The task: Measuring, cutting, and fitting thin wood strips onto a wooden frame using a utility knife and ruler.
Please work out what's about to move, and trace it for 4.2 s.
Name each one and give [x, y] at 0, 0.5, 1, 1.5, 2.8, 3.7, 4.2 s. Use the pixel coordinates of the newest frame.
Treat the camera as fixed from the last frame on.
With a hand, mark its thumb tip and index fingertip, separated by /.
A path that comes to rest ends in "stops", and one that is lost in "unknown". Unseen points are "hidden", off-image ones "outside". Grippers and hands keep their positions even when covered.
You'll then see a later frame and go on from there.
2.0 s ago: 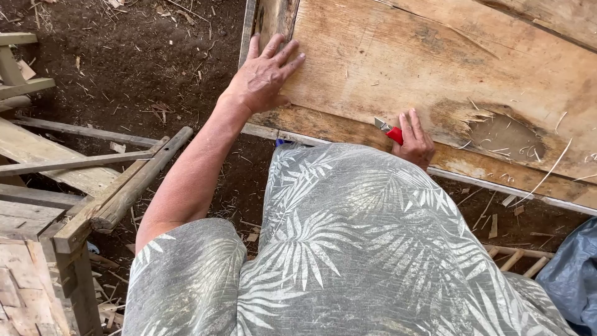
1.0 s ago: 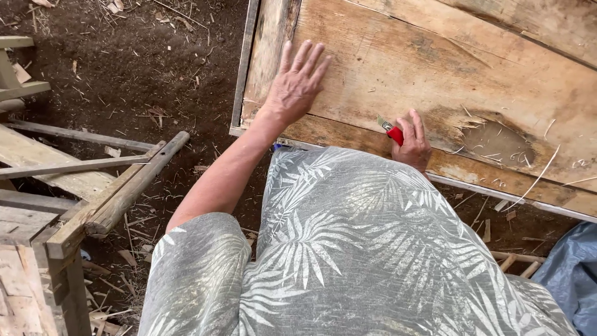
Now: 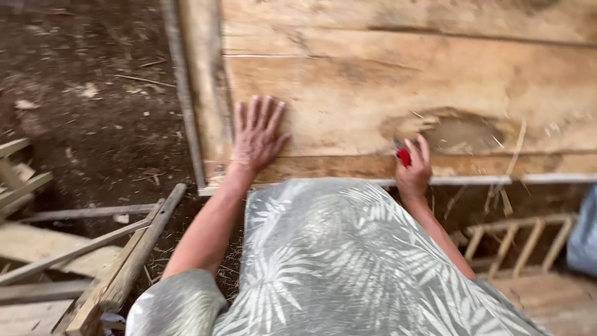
red utility knife: [403, 156] [314, 75] [274, 34] [272, 43] [270, 40] [301, 29] [300, 22]
left hand: [289, 137]/[283, 104] [289, 101]/[273, 74] [280, 83]/[259, 60] [278, 83]/[257, 60] [278, 81]/[258, 55] [277, 80]/[262, 58] [247, 102]/[266, 64]
right hand: [396, 155]/[407, 141] [312, 75]/[304, 57] [278, 49]/[263, 29] [286, 59]/[275, 48] [279, 45]/[265, 32] [304, 49]/[309, 15] [296, 55]/[307, 21]

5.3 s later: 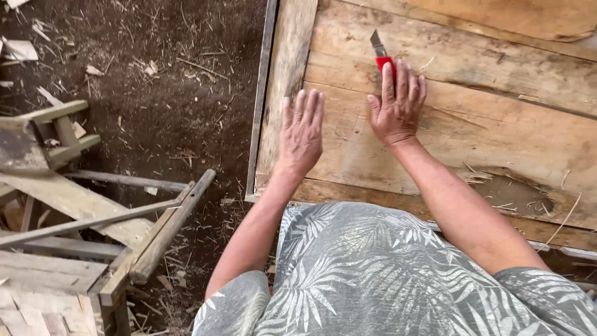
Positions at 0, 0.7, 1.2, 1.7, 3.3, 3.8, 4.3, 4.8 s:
red utility knife: [385, 65] [386, 69] [377, 79] [404, 94] stops
left hand: [302, 130]/[320, 95] [343, 104]/[340, 79] [332, 108]/[344, 80] [356, 108]/[354, 91] unknown
right hand: [370, 95]/[388, 65] [370, 97]/[389, 66] [386, 103]/[388, 78] [418, 169]/[440, 152] outside outside outside outside

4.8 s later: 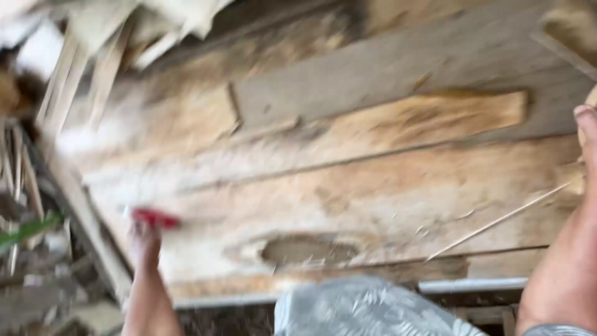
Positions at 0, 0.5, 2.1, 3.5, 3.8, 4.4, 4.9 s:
roll of brown paper tape: [590, 117] [287, 209] [207, 308] stops
long pale veneer strip with dark speckles: [298, 149] [298, 149] hidden [253, 188] [244, 192] [233, 198] [231, 192]
left hand: [158, 213]/[146, 204] [115, 314]/[91, 313] [97, 335]/[79, 331] [89, 332]/[71, 322] [93, 333]/[71, 323] stops
right hand: [569, 105]/[583, 106] [245, 296]/[239, 272] unknown

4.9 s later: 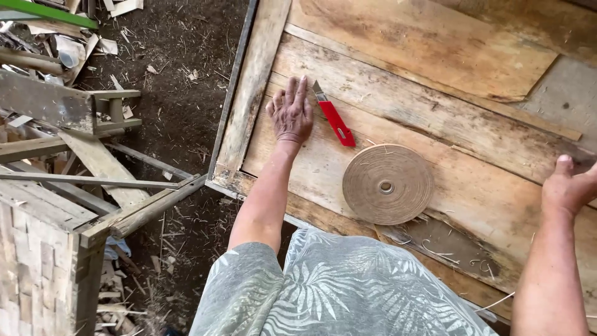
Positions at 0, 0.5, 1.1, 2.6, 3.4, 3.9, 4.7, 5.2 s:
red utility knife: [334, 118] [334, 118] [334, 118] [334, 118] [334, 116] [367, 125] [356, 198] [361, 192]
long pale veneer strip with dark speckles: [490, 133] [473, 146] stops
left hand: [308, 101]/[305, 77] [309, 101]/[307, 77] [314, 98]/[311, 77] [314, 97]/[310, 76] [309, 101]/[310, 76] [322, 110]/[312, 80] [323, 115]/[312, 82] [337, 190]/[335, 180]
right hand: [570, 154]/[596, 152] [456, 161]/[478, 144] [407, 211]/[409, 201] [321, 235]/[322, 230] [332, 143]/[335, 125] [358, 129]/[357, 126] [346, 197]/[353, 198] [349, 193]/[358, 194]

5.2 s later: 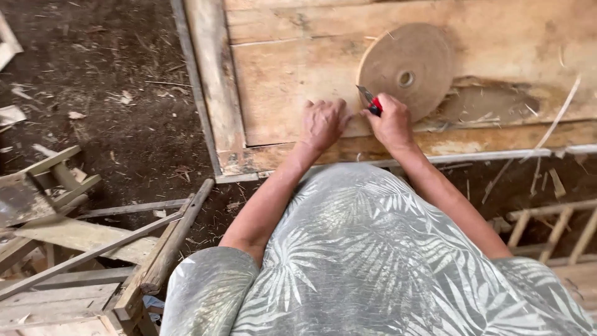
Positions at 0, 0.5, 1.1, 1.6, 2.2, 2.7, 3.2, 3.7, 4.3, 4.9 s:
red utility knife: [374, 105] [375, 105] [373, 134] [370, 130] [387, 127] [393, 125] [398, 122] [340, 101] [366, 110] [402, 124]
left hand: [350, 117]/[343, 108] [360, 123]/[352, 118] [348, 118]/[342, 116] [349, 117]/[342, 115] [354, 122]/[349, 124] [323, 115]/[322, 119] [305, 103]/[300, 102] [301, 102]/[297, 104] [335, 89]/[325, 84] [321, 83]/[320, 87]
right hand: [364, 113]/[375, 107] [367, 114]/[375, 105] [372, 144]/[373, 125] [369, 142]/[367, 121] [380, 135]/[390, 120] [385, 127]/[393, 114] [390, 130]/[395, 113] [343, 117]/[342, 95] [359, 121]/[365, 102] [399, 126]/[405, 120]

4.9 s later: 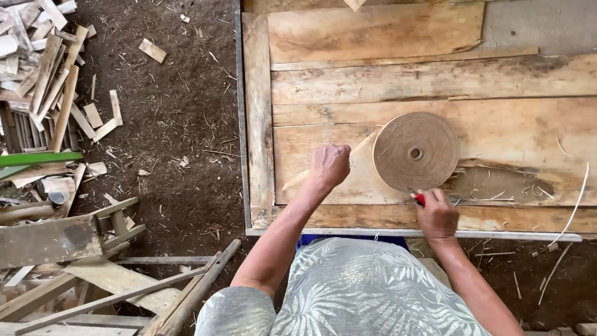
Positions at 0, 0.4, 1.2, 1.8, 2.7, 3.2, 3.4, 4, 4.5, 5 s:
red utility knife: [419, 199] [391, 185] [423, 191] [402, 153] [440, 125] [451, 108] [456, 108] [460, 108] [483, 124] [500, 137]
left hand: [342, 159]/[341, 162] [327, 159]/[327, 159] [344, 141]/[339, 120] [372, 111]/[371, 112] [390, 93]/[388, 99] [398, 69]/[405, 74] [404, 74]/[418, 69] [421, 89]/[425, 81] [424, 94]/[425, 89] [428, 83]/[428, 82]
right hand: [414, 200]/[419, 194] [384, 188]/[394, 172] [420, 195]/[421, 187] [398, 158]/[403, 144] [433, 133]/[439, 122] [454, 121]/[448, 100] [471, 110]/[454, 102] [463, 112]/[456, 100] [482, 132]/[481, 117] [436, 137]/[437, 121]

